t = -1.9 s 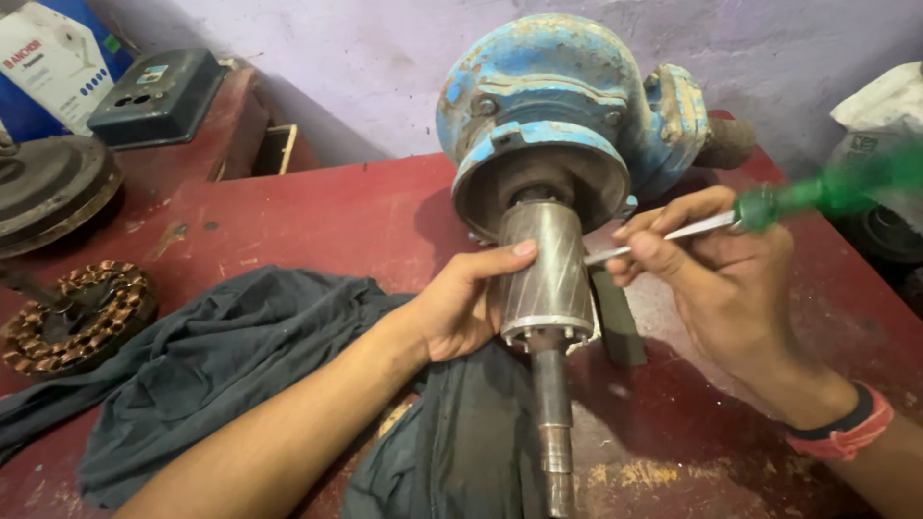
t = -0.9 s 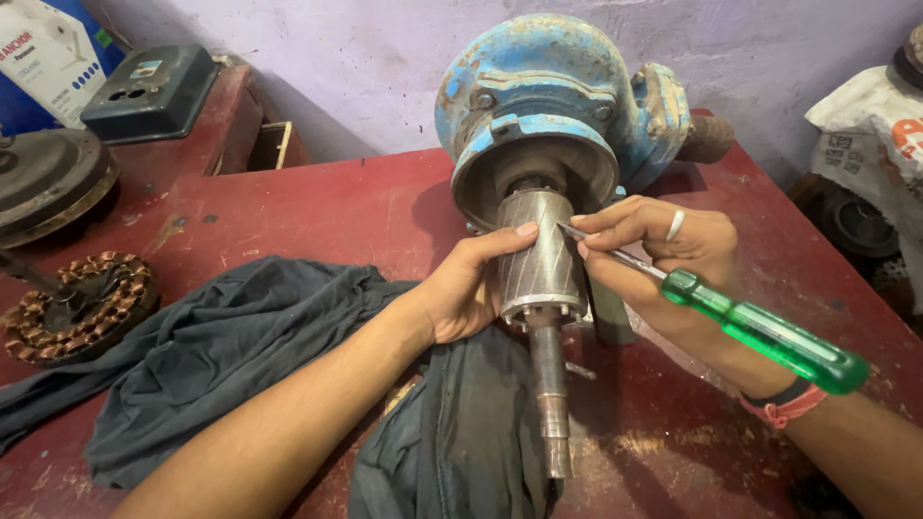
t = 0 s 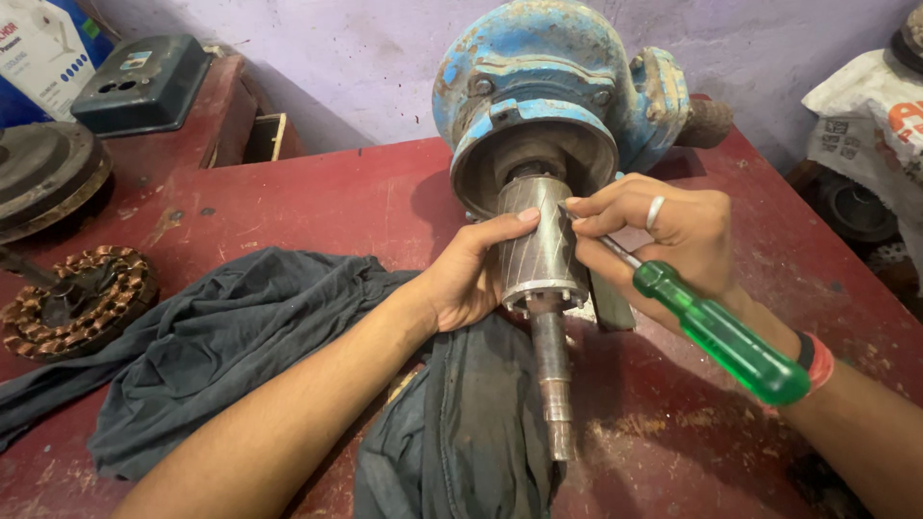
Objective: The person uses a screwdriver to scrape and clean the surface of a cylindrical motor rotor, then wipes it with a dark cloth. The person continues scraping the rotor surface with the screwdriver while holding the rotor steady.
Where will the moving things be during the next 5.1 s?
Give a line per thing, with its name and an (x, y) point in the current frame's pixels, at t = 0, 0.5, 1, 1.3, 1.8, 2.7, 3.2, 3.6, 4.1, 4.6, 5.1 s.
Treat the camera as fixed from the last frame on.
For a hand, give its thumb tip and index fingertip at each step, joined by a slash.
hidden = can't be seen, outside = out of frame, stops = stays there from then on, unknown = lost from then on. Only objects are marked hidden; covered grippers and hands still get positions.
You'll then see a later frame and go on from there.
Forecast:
green-handled screwdriver: (666, 288) (675, 279) (666, 278) (666, 275) (671, 277) (669, 288) (661, 269) (664, 297) (660, 276) (707, 246) (729, 207)
left hand: (531, 214)/(559, 225) (530, 211)/(560, 224) (530, 212)/(562, 224) (531, 212)/(561, 225) (532, 211)/(563, 220) (532, 213)/(561, 222) (531, 212)/(562, 223) (531, 213)/(562, 225) (531, 208)/(566, 223) (515, 192)/(554, 208) (532, 217)/(564, 225)
right hand: (579, 242)/(589, 226) (579, 228)/(587, 215) (580, 232)/(586, 220) (580, 227)/(587, 218) (581, 222)/(587, 210) (578, 225)/(590, 215) (574, 226)/(585, 212) (577, 242)/(582, 221) (575, 234)/(582, 217) (592, 218)/(592, 205) (600, 201)/(598, 200)

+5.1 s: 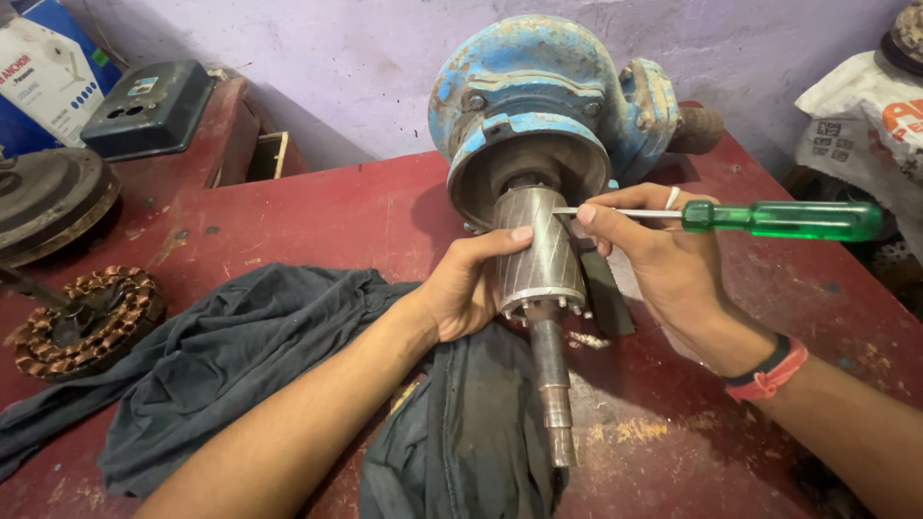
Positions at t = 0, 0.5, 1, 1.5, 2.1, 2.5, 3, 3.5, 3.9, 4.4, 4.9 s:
green-handled screwdriver: (711, 216) (705, 254) (701, 259) (695, 242) (689, 247) (677, 272) (676, 286) (665, 274) (671, 280) (673, 254) (677, 264)
left hand: (522, 230)/(555, 236) (539, 244)/(555, 236) (529, 248)/(557, 241) (538, 251)/(556, 243) stops
right hand: (587, 213)/(586, 212) (582, 220)/(582, 222) (578, 220)/(579, 231) (575, 208)/(577, 226) (564, 212)/(567, 224) (564, 223)/(565, 233) (562, 221)/(565, 230) (564, 216)/(568, 231) (565, 215)/(568, 226) (562, 207)/(567, 224) (566, 205)/(571, 222)

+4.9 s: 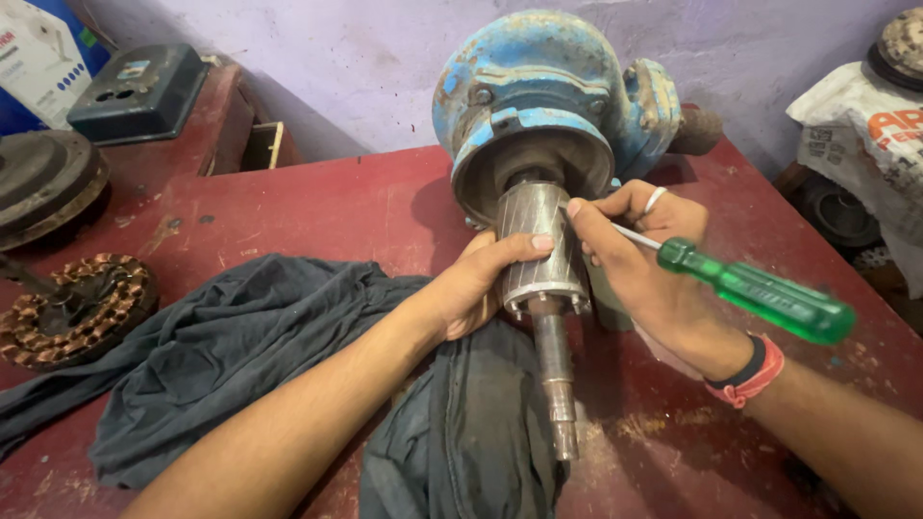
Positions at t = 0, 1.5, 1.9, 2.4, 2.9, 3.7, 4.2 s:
green-handled screwdriver: (689, 259) (691, 255) (697, 248) (689, 255) (700, 246) (706, 264) (712, 238)
left hand: (546, 236)/(563, 238) (519, 207)/(551, 213) (519, 208)/(551, 214) (514, 207)/(551, 214) (516, 208)/(551, 214) (515, 206)/(553, 215) (520, 206)/(556, 221)
right hand: (578, 198)/(582, 216) (579, 194)/(584, 213) (582, 194)/(584, 212) (579, 203)/(583, 218) (574, 208)/(582, 227) (567, 218)/(574, 228) (579, 212)/(587, 228)

